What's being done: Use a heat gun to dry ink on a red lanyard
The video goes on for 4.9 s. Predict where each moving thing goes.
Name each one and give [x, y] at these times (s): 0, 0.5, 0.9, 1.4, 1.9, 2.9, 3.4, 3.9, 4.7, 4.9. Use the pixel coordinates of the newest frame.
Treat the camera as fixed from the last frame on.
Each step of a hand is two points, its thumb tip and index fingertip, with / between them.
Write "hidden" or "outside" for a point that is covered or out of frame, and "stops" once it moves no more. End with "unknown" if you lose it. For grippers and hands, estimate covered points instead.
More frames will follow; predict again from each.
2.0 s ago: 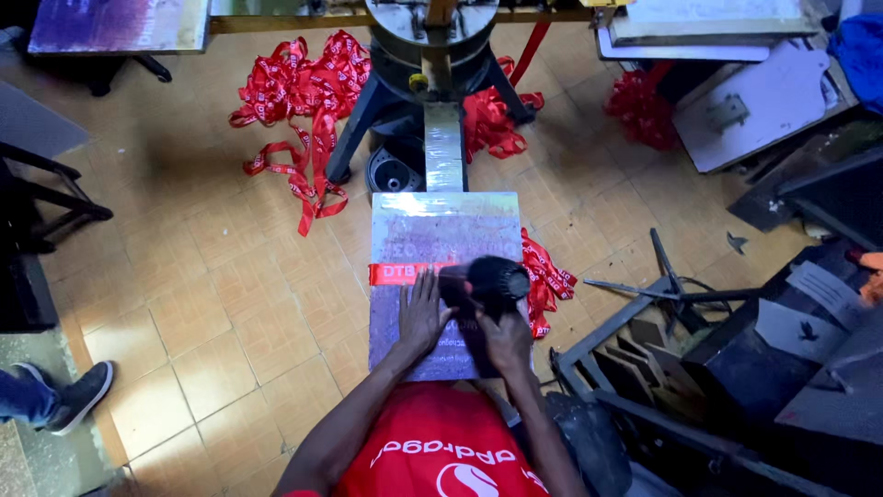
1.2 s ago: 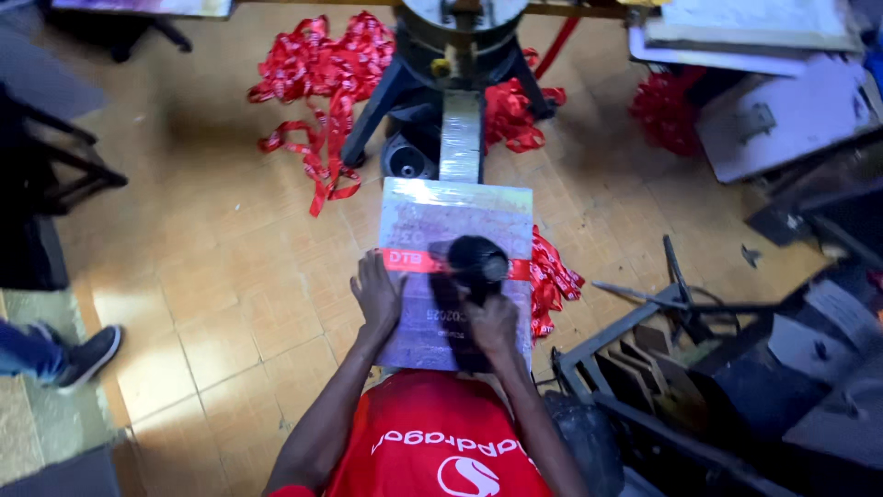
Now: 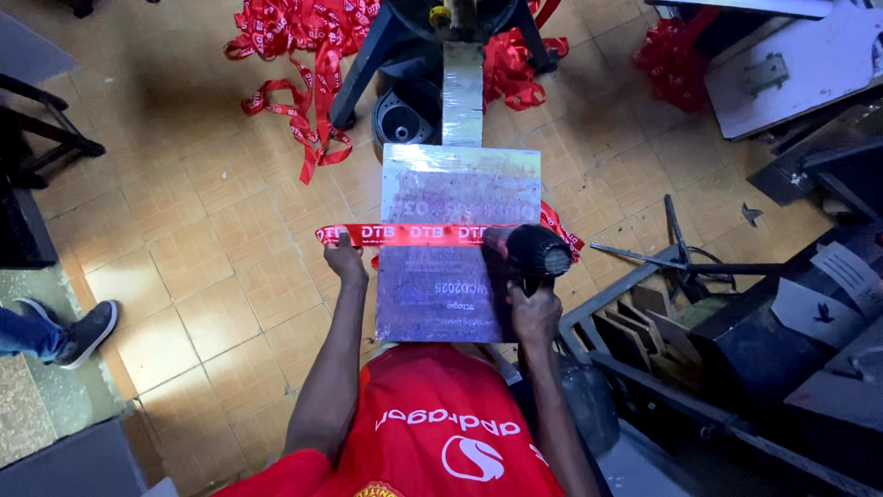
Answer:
black heat gun: [534, 254] [479, 252] [572, 258] [464, 243] [409, 227] [402, 232] [448, 237] [468, 245] [523, 253] [562, 253]
red printed lanyard: [444, 235] [440, 234] [455, 234] [423, 233] [460, 237] [458, 236] [418, 235] [432, 235] [462, 234] [467, 232]
left hand: [344, 229]/[344, 233] [376, 233]/[384, 243] [378, 234]/[378, 240] [372, 235]/[368, 244] [373, 232]/[369, 242] [354, 231]/[356, 227] [357, 234]/[357, 230] [367, 238]/[366, 235] [486, 301]/[481, 265] [487, 301]/[482, 261]
right hand: [514, 284]/[529, 281] [471, 284]/[486, 275] [549, 285]/[565, 281] [455, 277]/[466, 264] [410, 259]/[427, 245] [407, 262]/[424, 248] [442, 267]/[461, 259] [468, 275]/[487, 266] [516, 281]/[534, 272] [540, 282]/[552, 280]

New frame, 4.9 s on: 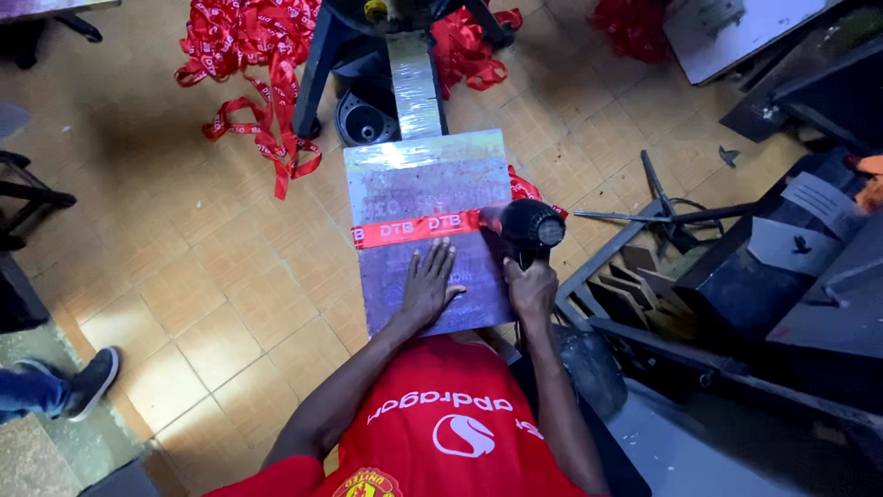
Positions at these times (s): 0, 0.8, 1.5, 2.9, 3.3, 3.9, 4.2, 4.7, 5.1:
black heat gun: [530, 228] [527, 226] [420, 235] [460, 235] [409, 230] [427, 222] [462, 222] [476, 235] [469, 239]
red printed lanyard: [435, 224] [427, 228] [385, 234] [417, 229] [456, 222] [397, 234] [424, 230] stops
left hand: [466, 289]/[454, 250] [414, 269]/[388, 253] [359, 236]/[364, 240] [360, 234]/[355, 237] [362, 237]/[356, 239] [359, 239]/[353, 240] [356, 236]/[351, 241] [348, 241]/[343, 244] [350, 242]/[343, 244]
right hand: [513, 261]/[526, 256] [503, 262]/[517, 271] [420, 266]/[437, 251] [455, 266]/[473, 256] [413, 256]/[431, 245] [424, 251]/[444, 241] [451, 254]/[475, 244] [469, 263]/[484, 257] [464, 267]/[485, 256]

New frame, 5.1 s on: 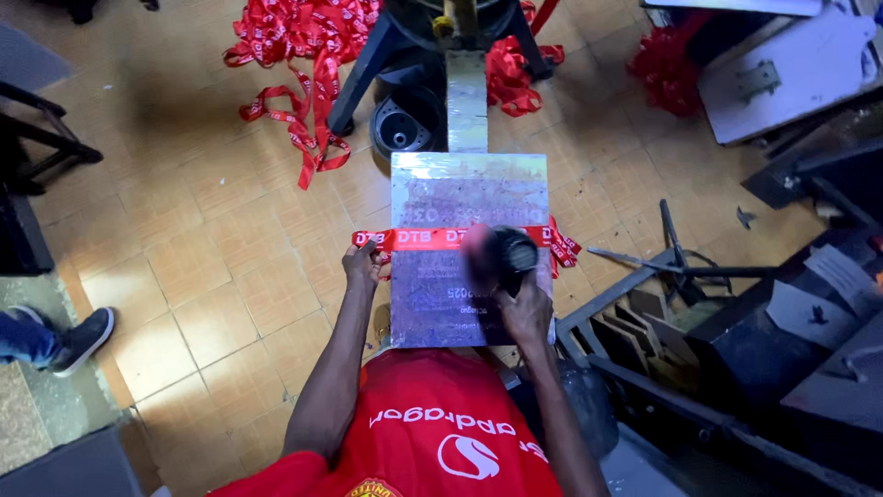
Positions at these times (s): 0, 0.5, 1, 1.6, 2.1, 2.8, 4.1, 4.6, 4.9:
black heat gun: [505, 255] [505, 242] [463, 234] [508, 250] [478, 242] [518, 248] [551, 251] [470, 247] [508, 247]
red printed lanyard: [450, 239] [445, 236] [429, 240] [449, 240] [439, 237] [462, 236] [464, 237] [434, 240] [455, 238]
left hand: [377, 239]/[370, 240] [353, 238]/[344, 236] [344, 242]/[332, 242] [335, 241]/[312, 246] [453, 280]/[443, 247] [455, 280]/[441, 245] [423, 271]/[412, 252] [399, 247]/[406, 249] [385, 238]/[388, 247]
right hand: [497, 282]/[518, 275] [490, 271]/[506, 266] [456, 264]/[474, 255] [499, 275]/[517, 265] [476, 267]/[495, 258] [505, 266]/[527, 260] [533, 279]/[556, 269] [463, 274]/[483, 265] [493, 275]/[515, 267]

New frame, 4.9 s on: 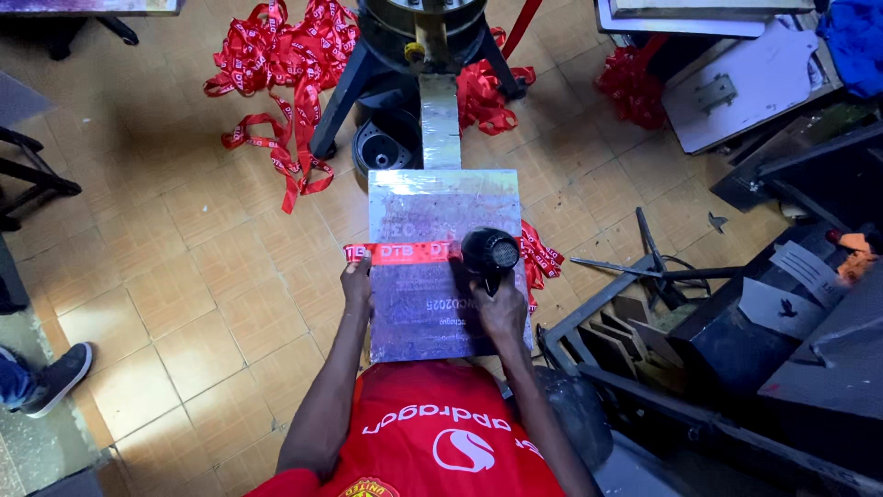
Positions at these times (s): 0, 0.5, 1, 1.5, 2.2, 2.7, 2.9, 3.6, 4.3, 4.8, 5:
black heat gun: [488, 255] [491, 257] [468, 255] [419, 260] [421, 266] [449, 262] [451, 267] [467, 257] [465, 260] [476, 266] [454, 268]
red printed lanyard: [439, 251] [427, 257] [430, 256] [458, 253] [460, 253] [416, 258] [420, 257] [431, 258] [427, 257] [437, 257] [423, 258]
left hand: [370, 254]/[373, 263] [331, 268]/[333, 268] [370, 254]/[373, 258] [368, 260]/[362, 266] [361, 261]/[357, 269] [345, 265]/[339, 273] [344, 263]/[336, 278] [437, 292]/[418, 259] stops
right hand: [475, 283]/[496, 274] [478, 281]/[497, 274] [461, 284]/[481, 276] [421, 286]/[439, 275] [425, 294]/[441, 279] [444, 292]/[464, 282] [449, 296]/[469, 285] [459, 284]/[480, 272] [458, 288]/[478, 278] [468, 296]/[488, 290] [454, 297]/[473, 288]

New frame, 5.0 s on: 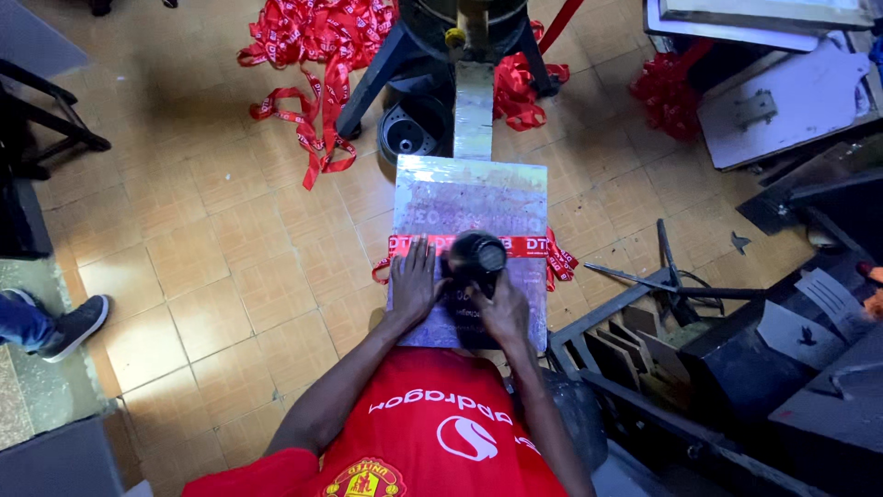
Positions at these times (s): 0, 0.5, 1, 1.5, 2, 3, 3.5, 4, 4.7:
black heat gun: [476, 258] [463, 253] [495, 252] [563, 262] [521, 251] [483, 247] [505, 253] [481, 249] [498, 249]
red printed lanyard: [444, 246] [433, 247] [457, 244] [468, 247] [459, 245] [443, 245] [452, 245] [448, 242] [459, 243]
left hand: [452, 281]/[434, 244] [439, 276]/[433, 248] [453, 280]/[432, 245] [403, 260]/[385, 261] [385, 239]/[385, 246] [362, 237]/[362, 241] [356, 241]/[339, 247] [453, 274]/[447, 243] [449, 274]/[429, 243]
right hand: [473, 287]/[492, 280] [463, 279]/[483, 270] [488, 278]/[508, 276] [539, 288]/[558, 291] [510, 277]/[527, 268] [474, 278]/[492, 270] [492, 280]/[511, 274] [478, 280]/[498, 269] [488, 281]/[508, 273]

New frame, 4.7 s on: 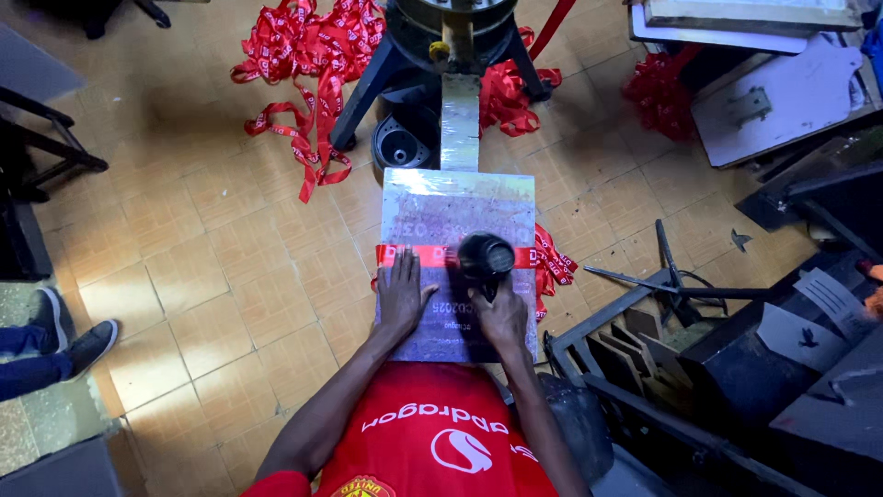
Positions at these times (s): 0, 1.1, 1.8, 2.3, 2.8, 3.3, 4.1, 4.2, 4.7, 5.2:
black heat gun: [484, 260] [466, 261] [489, 263] [495, 264] [473, 258] [551, 263] [452, 257] [464, 256] [458, 255] [478, 262]
red printed lanyard: [444, 255] [426, 257] [441, 258] [445, 257] [436, 256] [453, 254] [417, 255] [427, 254] [421, 255] [437, 255]
left hand: [438, 286]/[417, 255] [416, 285]/[400, 257] [401, 277]/[372, 271] [388, 251]/[392, 258] [374, 249]/[374, 256] [355, 251]/[353, 254] [381, 247]/[374, 254] [378, 250]/[374, 253] [377, 251]/[372, 255] [366, 251]/[361, 257]
right hand: [475, 293]/[496, 283] [463, 290]/[483, 280] [485, 285]/[504, 278] [483, 293]/[505, 286] [462, 287]/[484, 279] [530, 293]/[554, 286] [445, 283]/[465, 276] [456, 284]/[475, 278] [451, 285]/[469, 274] [468, 291]/[490, 282]

